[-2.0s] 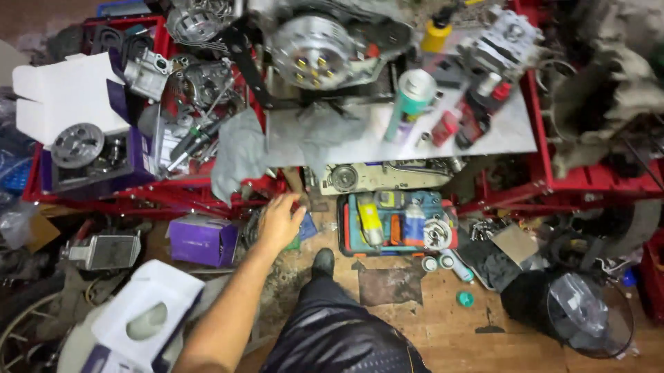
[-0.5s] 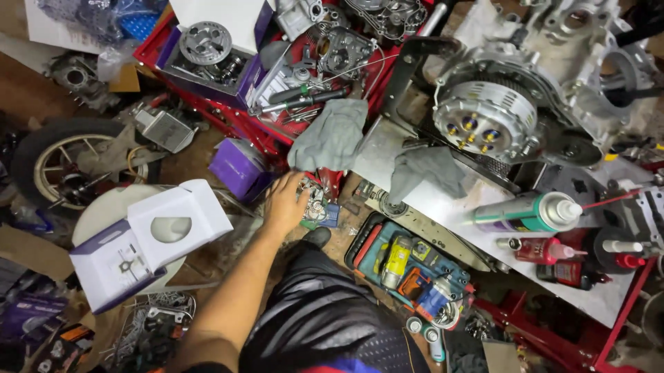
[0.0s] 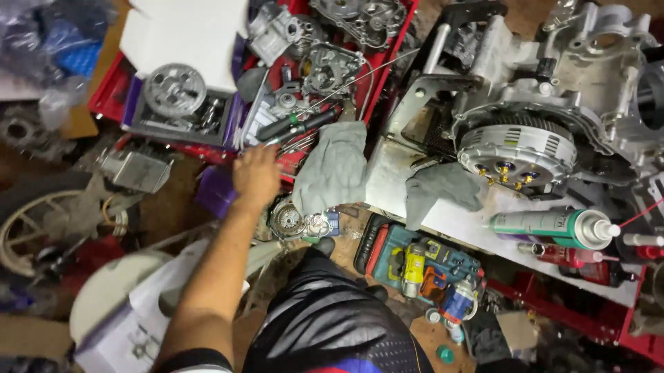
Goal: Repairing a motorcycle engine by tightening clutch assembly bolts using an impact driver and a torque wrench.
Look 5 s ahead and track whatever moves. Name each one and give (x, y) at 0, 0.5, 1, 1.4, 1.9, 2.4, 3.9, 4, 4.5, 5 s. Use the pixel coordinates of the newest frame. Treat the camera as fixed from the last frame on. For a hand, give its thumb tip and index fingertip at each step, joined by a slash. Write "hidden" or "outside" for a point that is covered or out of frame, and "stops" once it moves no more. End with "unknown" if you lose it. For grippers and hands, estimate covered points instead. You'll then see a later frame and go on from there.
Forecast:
torque wrench with black and green handle: (296, 128) (285, 133) (318, 216) (373, 263) (409, 294) (408, 308) outside outside (440, 291) (380, 239)
left hand: (281, 162)/(273, 145) (266, 147)/(266, 142) (298, 216)/(301, 214) (349, 242)/(365, 223) (401, 244)/(396, 258) (386, 256)/(384, 276) (548, 350)/(544, 360) (543, 346)/(535, 354) (381, 235)/(374, 236) unknown

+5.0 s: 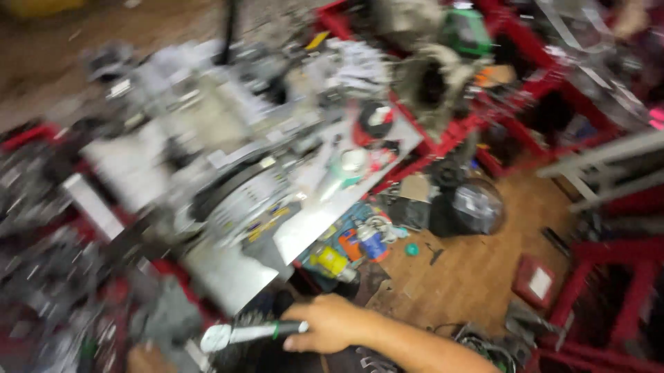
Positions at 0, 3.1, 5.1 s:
torque wrench with black and green handle: (270, 331) outside hidden
right hand: (288, 345)/(286, 325) (334, 136)/(326, 144) (331, 146)/(336, 144)

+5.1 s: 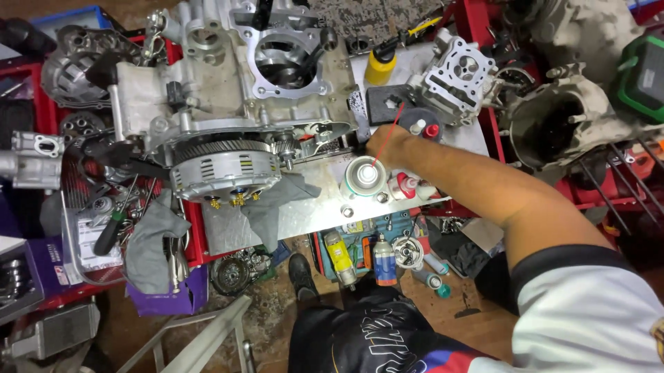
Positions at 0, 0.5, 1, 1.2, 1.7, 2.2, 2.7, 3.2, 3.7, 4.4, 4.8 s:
torque wrench with black and green handle: hidden hidden (243, 325) (254, 331) (272, 323) (261, 324) (263, 321) (268, 323) (261, 318) (263, 330) (258, 323)
dark deep socket: hidden hidden (372, 206) (378, 208) (359, 200) (362, 206) (358, 199) (366, 207) stops
translucent white bottle cap: (417, 127) (417, 127) (417, 127) (417, 127) (417, 127) (417, 127) (417, 127) (417, 127) (417, 127) (433, 161) (410, 180)
right hand: (370, 157)/(378, 158) (401, 217)/(405, 208) (371, 215)/(376, 198) (417, 200)/(418, 194) (367, 213)/(364, 202) (378, 219)/(369, 209) (379, 221)/(363, 208) (411, 181)/(417, 175) (407, 186)/(417, 180) (422, 167)/(423, 162) (429, 188)/(417, 187)

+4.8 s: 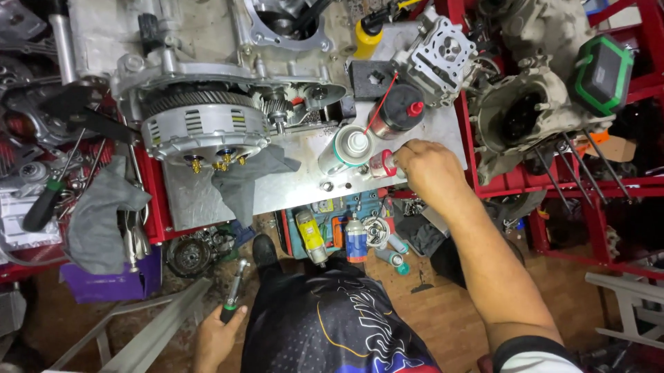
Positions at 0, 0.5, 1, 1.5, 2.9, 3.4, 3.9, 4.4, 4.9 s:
torque wrench with black and green handle: (230, 305) (234, 302) (235, 314) (236, 305) hidden hidden (289, 314) (438, 224) (463, 182)
green socket set case: (602, 75) (602, 75) (602, 75) (602, 75) (602, 75) (616, 64) (601, 123) (452, 160) (456, 154)
red bottle cap: (415, 109) (415, 109) (431, 111) (435, 160) (421, 150) stops
left hand: (243, 306)/(240, 324) (247, 305)/(243, 321) (249, 314)/(245, 329) (251, 307)/(233, 311) unknown
right hand: (416, 168)/(405, 166) (397, 165)/(398, 156) (432, 121)/(436, 113) (449, 168)/(433, 154) (441, 164)/(447, 162) (576, 79)/(636, 70) (597, 156)/(642, 128) (453, 196)/(476, 160) (457, 193)/(469, 156)

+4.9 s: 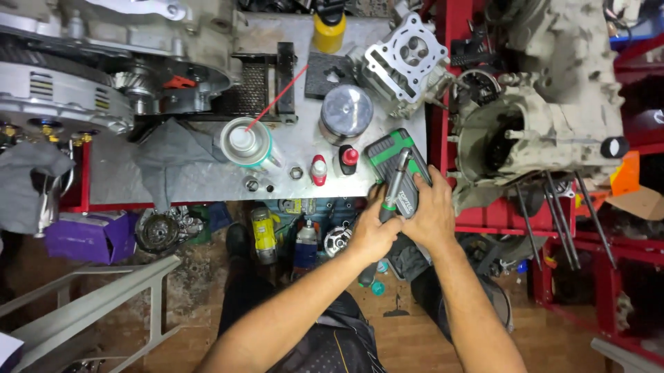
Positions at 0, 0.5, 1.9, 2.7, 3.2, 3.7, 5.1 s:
torque wrench with black and green handle: (390, 202) (398, 194) (378, 209) (371, 216) (331, 263) (302, 293) (384, 315)
green socket set case: (399, 169) (400, 162) (411, 171) stops
left hand: (406, 217)/(402, 194) (420, 207)/(411, 206) (395, 223)/(388, 218) (383, 228)/(378, 199) (339, 277)/(335, 270) (294, 309)/(308, 284) (365, 181)/(374, 164)
right hand: (400, 215)/(418, 174) (410, 205)/(418, 167) (459, 174)/(447, 159) (470, 164)/(453, 170) (427, 241)/(418, 245) (282, 289)/(295, 268) (376, 331)/(374, 335)

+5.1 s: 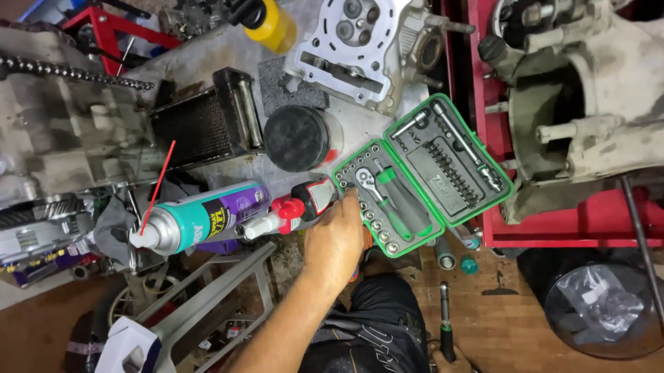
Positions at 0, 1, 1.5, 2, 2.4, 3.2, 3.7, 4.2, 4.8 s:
torque wrench with black and green handle: (446, 325) hidden hidden (433, 333) (430, 333) (418, 366) outside outside outside
small chrome socket: hidden hidden hidden hidden hidden (344, 341) outside outside outside
left hand: (344, 214)/(350, 191) (384, 194)/(382, 208) (398, 185)/(393, 201) (364, 202)/(366, 202) (352, 207)/(352, 200) (333, 343)/(351, 338) outside outside outside

